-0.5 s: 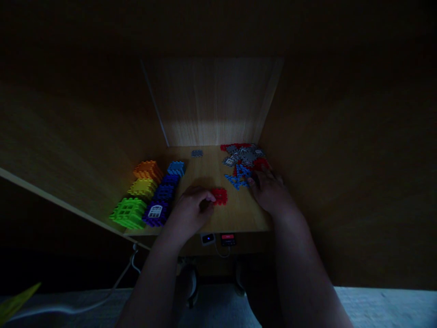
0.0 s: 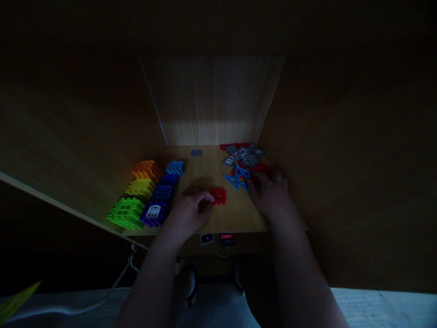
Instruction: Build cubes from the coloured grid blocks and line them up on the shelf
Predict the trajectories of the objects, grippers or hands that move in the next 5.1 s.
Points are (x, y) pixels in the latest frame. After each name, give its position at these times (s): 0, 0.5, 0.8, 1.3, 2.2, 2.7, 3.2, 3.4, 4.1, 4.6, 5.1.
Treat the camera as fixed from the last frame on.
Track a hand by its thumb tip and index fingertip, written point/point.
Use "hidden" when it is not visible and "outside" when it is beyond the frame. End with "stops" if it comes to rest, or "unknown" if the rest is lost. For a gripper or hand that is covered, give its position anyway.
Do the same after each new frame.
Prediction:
red square grid tile: (260, 169) (259, 169) (253, 170) (257, 171) (234, 183) (204, 188) (206, 191) (216, 189) (218, 193) stops
left hand: (210, 204)/(215, 204) (209, 204)/(215, 199) (209, 205)/(214, 199) (209, 204)/(214, 199) (209, 194)/(211, 192) (206, 194)/(208, 178) (206, 194)/(208, 180) (205, 195)/(206, 179) (210, 204)/(212, 188) (211, 203)/(213, 190) (211, 203)/(214, 191)
right hand: (250, 181)/(254, 176) (250, 182)/(252, 176) (253, 180)/(251, 172) (256, 175)/(255, 175) (240, 185)/(235, 178) (210, 206)/(201, 193) (215, 206)/(208, 198) (222, 198)/(220, 188) (222, 202)/(222, 190) stops

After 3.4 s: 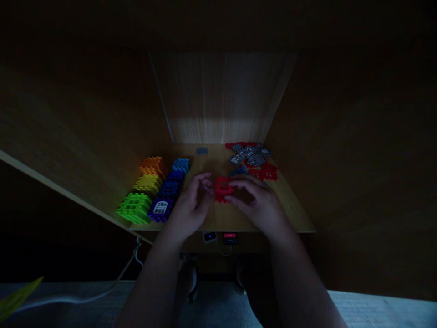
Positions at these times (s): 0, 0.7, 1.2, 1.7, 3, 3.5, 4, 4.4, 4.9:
red square grid tile: (255, 172) (255, 172) (255, 172) (255, 172) (255, 172) (250, 181) (248, 180) stops
left hand: (211, 193)/(213, 177) (216, 202)/(218, 186) (217, 201)/(219, 188) stops
right hand: (228, 197)/(227, 187) (228, 200)/(228, 188) (228, 202)/(227, 190) (228, 202)/(226, 190) (239, 188)/(233, 183) (253, 187)/(252, 181) (249, 186)/(252, 183) stops

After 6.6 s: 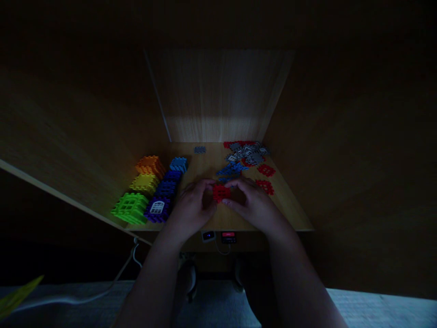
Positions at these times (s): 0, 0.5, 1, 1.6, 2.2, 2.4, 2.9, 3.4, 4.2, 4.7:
red square grid tile: (265, 187) (265, 187) (265, 187) (261, 186) (254, 184) (252, 184) (222, 188) (217, 186) (219, 187) (222, 189)
left hand: (215, 200)/(216, 185) (215, 200)/(216, 184) (214, 200)/(217, 184) (214, 201)/(217, 185) (214, 201)/(217, 185) (213, 201)/(217, 185) (209, 189)/(209, 180) (209, 194)/(215, 186) (214, 197)/(218, 187) (221, 203)/(216, 182)
right hand: (224, 200)/(225, 189) (225, 199)/(224, 189) (226, 199)/(224, 190) (254, 182)/(251, 177) (259, 190)/(258, 189) (255, 189)/(255, 190) (233, 199)/(233, 194) (232, 193)/(221, 189) (228, 198)/(226, 188) (231, 198)/(228, 189)

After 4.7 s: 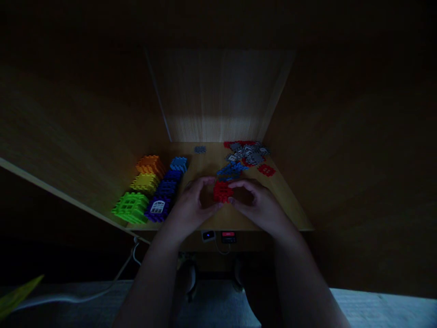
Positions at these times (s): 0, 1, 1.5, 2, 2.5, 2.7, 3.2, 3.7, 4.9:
red square grid tile: (266, 169) (266, 169) (266, 169) (257, 178) (255, 181) (254, 180) (247, 179) (226, 183) (222, 188)
right hand: (231, 198)/(228, 189) (229, 201)/(225, 189) (251, 184)/(253, 173) (263, 190)/(254, 180) (258, 186)/(251, 182) (259, 187)/(253, 181) (251, 185)/(252, 181) (234, 191)/(236, 180) (229, 199)/(229, 183)

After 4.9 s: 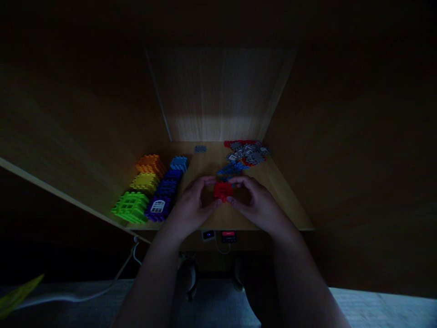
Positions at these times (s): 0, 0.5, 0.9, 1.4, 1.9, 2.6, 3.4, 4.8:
right hand: (229, 198)/(229, 183) (229, 198)/(228, 183) (232, 193)/(230, 183) (236, 181)/(237, 169) (236, 172)/(234, 166) (232, 155)/(231, 152) (249, 163)/(246, 165) (245, 169)/(249, 167)

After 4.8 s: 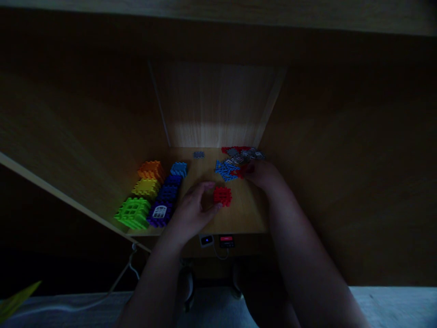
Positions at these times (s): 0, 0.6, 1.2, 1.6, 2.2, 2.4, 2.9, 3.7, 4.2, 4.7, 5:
red square grid tile: (244, 169) (239, 157) (225, 183) (223, 191) stops
right hand: (243, 174)/(246, 172) (240, 164)/(243, 155) (231, 193)/(235, 183) (230, 200)/(232, 187) (229, 201)/(229, 189) stops

